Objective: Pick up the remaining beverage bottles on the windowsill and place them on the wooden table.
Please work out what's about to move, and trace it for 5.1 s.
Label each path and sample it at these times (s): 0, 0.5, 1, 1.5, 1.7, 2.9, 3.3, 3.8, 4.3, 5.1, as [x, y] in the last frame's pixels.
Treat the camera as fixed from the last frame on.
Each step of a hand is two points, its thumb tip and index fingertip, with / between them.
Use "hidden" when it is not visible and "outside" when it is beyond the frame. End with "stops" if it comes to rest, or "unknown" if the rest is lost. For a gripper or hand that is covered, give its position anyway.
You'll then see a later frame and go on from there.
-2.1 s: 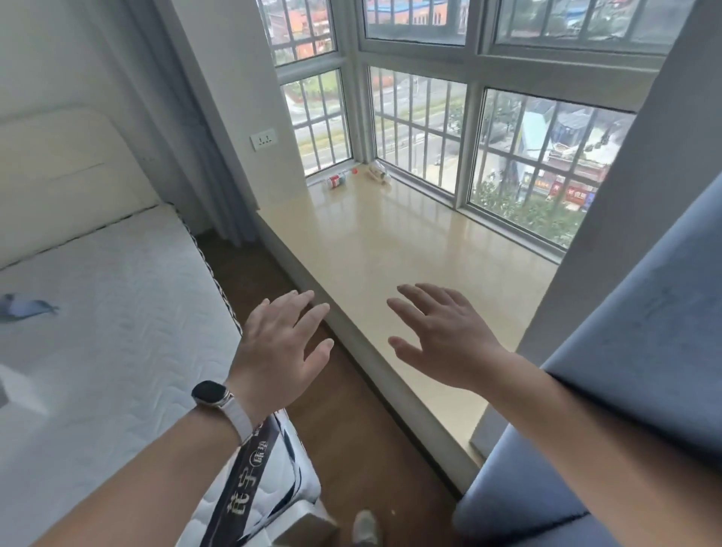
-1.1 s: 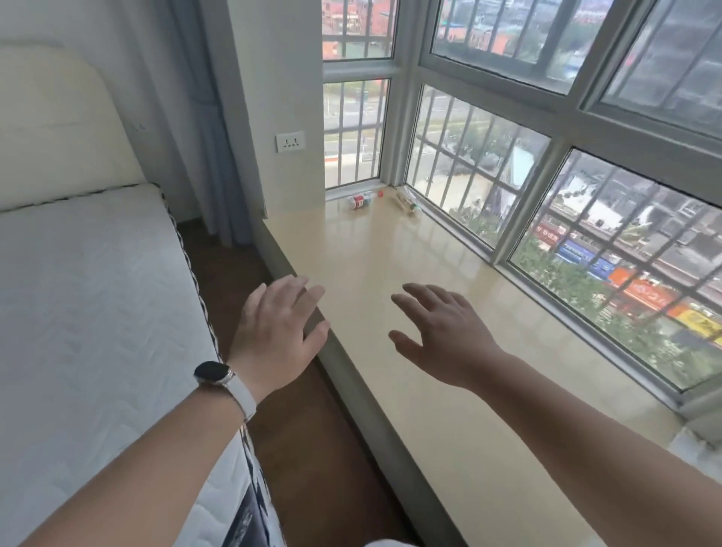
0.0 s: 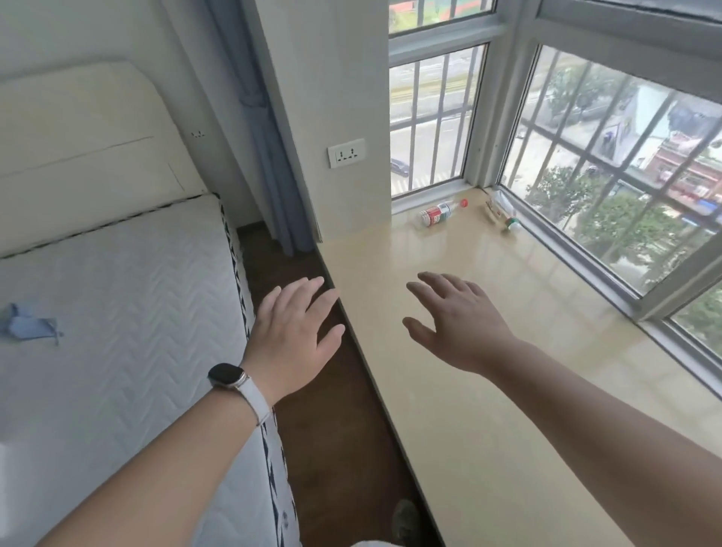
red-capped water bottle: [441, 212] [441, 212] [441, 212] [441, 212] [441, 212] [441, 212] [441, 212] [448, 211] [452, 201] [449, 181]
square clear tea bottle with white cap: [501, 212] [501, 212] [501, 212] [501, 212] [501, 212] [501, 212] [501, 212] [501, 207] [500, 208] [481, 199]
left hand: [335, 327]/[329, 299] [311, 263]/[307, 243] [266, 196]/[269, 179] [279, 172]/[288, 162] [301, 163]/[310, 153] [429, 147]/[434, 146] [445, 188]/[447, 186] [447, 214]/[443, 206] [453, 204]/[449, 195] [450, 180]/[446, 177]
right hand: [409, 323]/[415, 291] [373, 261]/[381, 242] [313, 191]/[330, 179] [317, 170]/[337, 159] [331, 163]/[351, 155] [448, 163]/[460, 159] [475, 191]/[488, 189] [494, 206]/[513, 200] [488, 209]/[503, 210] [469, 187]/[482, 194]

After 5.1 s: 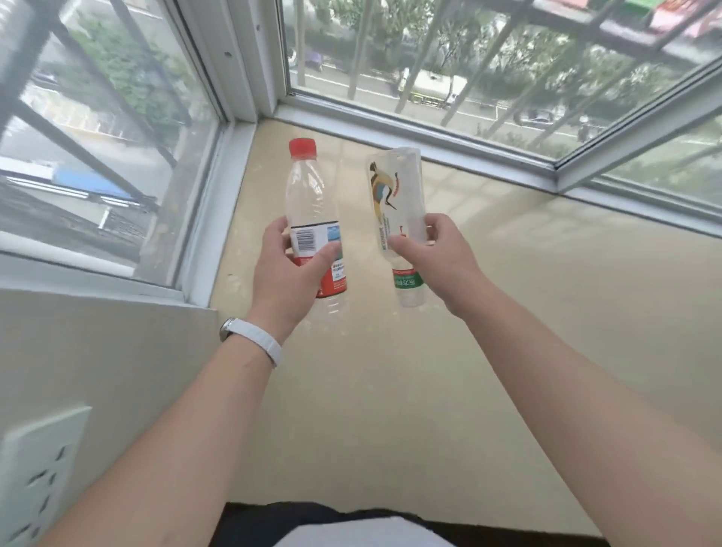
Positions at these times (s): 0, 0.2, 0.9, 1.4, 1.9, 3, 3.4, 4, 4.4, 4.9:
red-capped water bottle: [315, 229] [330, 248] [470, 453] outside outside outside outside outside outside outside
square clear tea bottle with white cap: [399, 220] [430, 251] [614, 513] outside outside outside outside outside outside outside
left hand: [337, 243]/[290, 217] [355, 274]/[300, 231] outside/[453, 410] outside outside outside outside outside outside outside
right hand: [391, 236]/[410, 222] [420, 279]/[445, 261] outside outside outside outside outside outside outside outside

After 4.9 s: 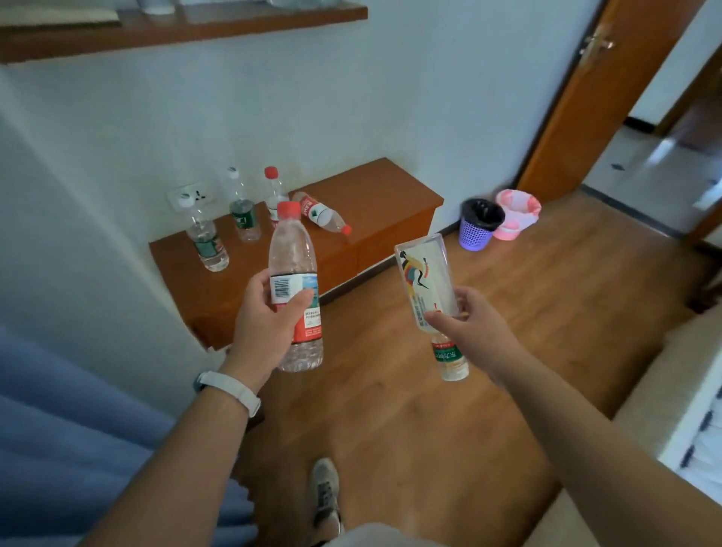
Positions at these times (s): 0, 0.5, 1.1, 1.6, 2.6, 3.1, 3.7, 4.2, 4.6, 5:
red-capped water bottle: [294, 289] [306, 201] [356, 165] [395, 135] [348, 141] [339, 139] [336, 137] [342, 144] [338, 141] [333, 141]
square clear tea bottle with white cap: [432, 302] [395, 221] [426, 174] [451, 153] [406, 144] [386, 155] [384, 167] [385, 160] [383, 166] [378, 169]
left hand: [307, 286]/[281, 267] [316, 204]/[303, 188] [365, 168]/[350, 158] [402, 140]/[386, 129] [359, 150]/[341, 141] [350, 148]/[330, 144] [346, 144]/[326, 143] [353, 152]/[332, 147] [348, 149]/[331, 144] [343, 145]/[325, 148]
right hand: [425, 314]/[442, 290] [392, 231]/[408, 222] [423, 181]/[431, 179] [446, 160]/[450, 159] [404, 154]/[408, 150] [391, 164]/[388, 162] [391, 173]/[376, 166] [394, 167]/[378, 158] [380, 162]/[395, 164] [368, 170]/[377, 167]

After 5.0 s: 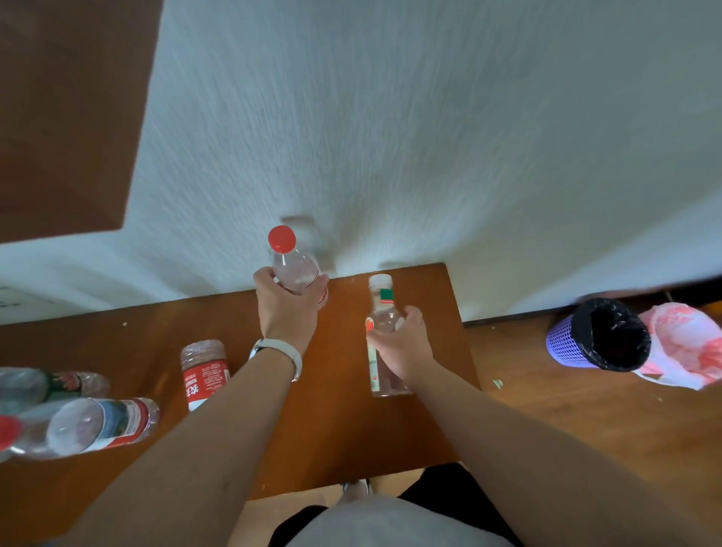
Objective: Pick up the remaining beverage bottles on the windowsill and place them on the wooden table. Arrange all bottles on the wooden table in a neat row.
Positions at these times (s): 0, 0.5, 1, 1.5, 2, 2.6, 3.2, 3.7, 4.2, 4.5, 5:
square clear tea bottle with white cap: [387, 338] [392, 332] [364, 268] stops
left hand: [324, 275]/[283, 268] [329, 290]/[274, 258] [326, 291]/[297, 267] [337, 282]/[300, 273] [333, 287]/[296, 272] [332, 295]/[286, 279] [304, 352]/[289, 317] [291, 409]/[274, 370] [202, 503]/[169, 452] [131, 541]/[88, 498] [66, 485]/[10, 461]
right hand: [366, 330]/[402, 307] [381, 342]/[400, 307] [359, 297]/[368, 250] [355, 290]/[363, 244] [365, 290]/[373, 248] [373, 290]/[382, 246] [375, 344]/[373, 303] [339, 399]/[332, 352] [267, 480]/[250, 428] [242, 499]/[219, 448] [227, 441]/[200, 403]

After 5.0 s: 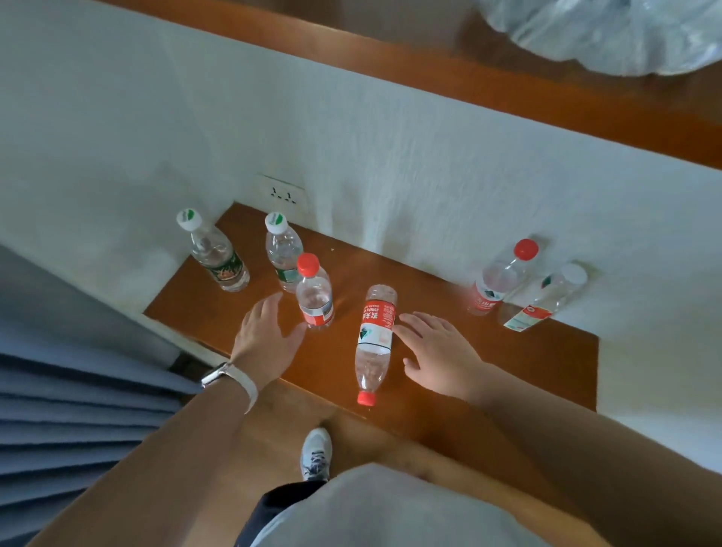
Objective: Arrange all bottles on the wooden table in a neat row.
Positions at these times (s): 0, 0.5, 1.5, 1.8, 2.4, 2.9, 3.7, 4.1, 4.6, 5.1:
red-capped water bottle: [315, 293] [312, 292] [343, 278] [373, 253] [397, 234] [402, 238] stops
red-capped water bottle: [376, 342] [376, 342] [412, 313] [436, 284] [446, 260] stops
left hand: [305, 322]/[280, 289] [317, 315]/[311, 285] [352, 307]/[344, 280] [384, 281]/[374, 253] [404, 259]/[392, 239] [410, 261]/[397, 238] [374, 295]/[376, 266] [343, 311]/[350, 285] [289, 311]/[289, 285] [216, 311]/[204, 279]
right hand: [400, 359]/[393, 323] [379, 358]/[368, 318] [402, 335]/[424, 302] [410, 295]/[441, 275] [423, 271]/[452, 253] [423, 274]/[453, 257] [426, 312]/[448, 301] [395, 321]/[411, 291] [338, 317]/[346, 289] [298, 302]/[301, 271]

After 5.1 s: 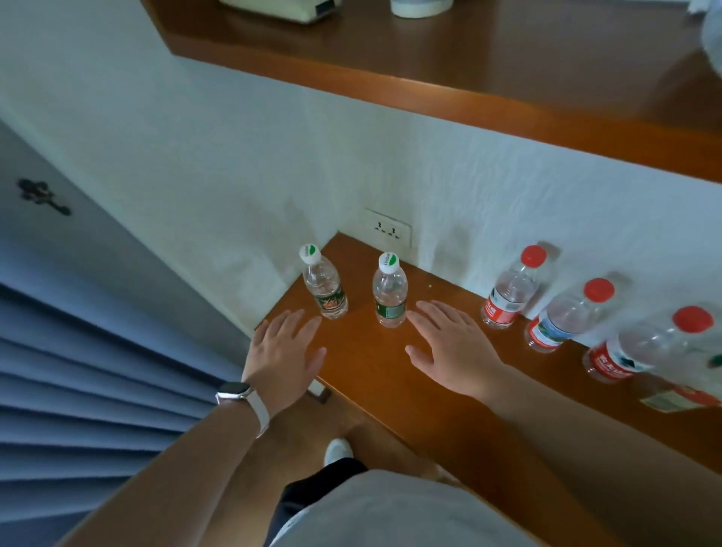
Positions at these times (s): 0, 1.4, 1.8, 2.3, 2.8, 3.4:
green-label water bottle with white cap: [324, 283] [342, 263] [390, 239] [404, 240] [406, 238] [416, 240]
green-label water bottle with white cap: [390, 291] [408, 280] [444, 263] [446, 257] [450, 260] [458, 265]
left hand: [327, 343]/[317, 310] [347, 279]/[345, 254] [395, 251]/[392, 234] [410, 254]/[408, 232] [415, 252]/[410, 228] [424, 256]/[417, 231]
right hand: [405, 345]/[408, 311] [393, 271]/[425, 262] [429, 258]/[460, 242] [430, 260]/[465, 233] [435, 247]/[472, 237] [440, 261]/[477, 241]

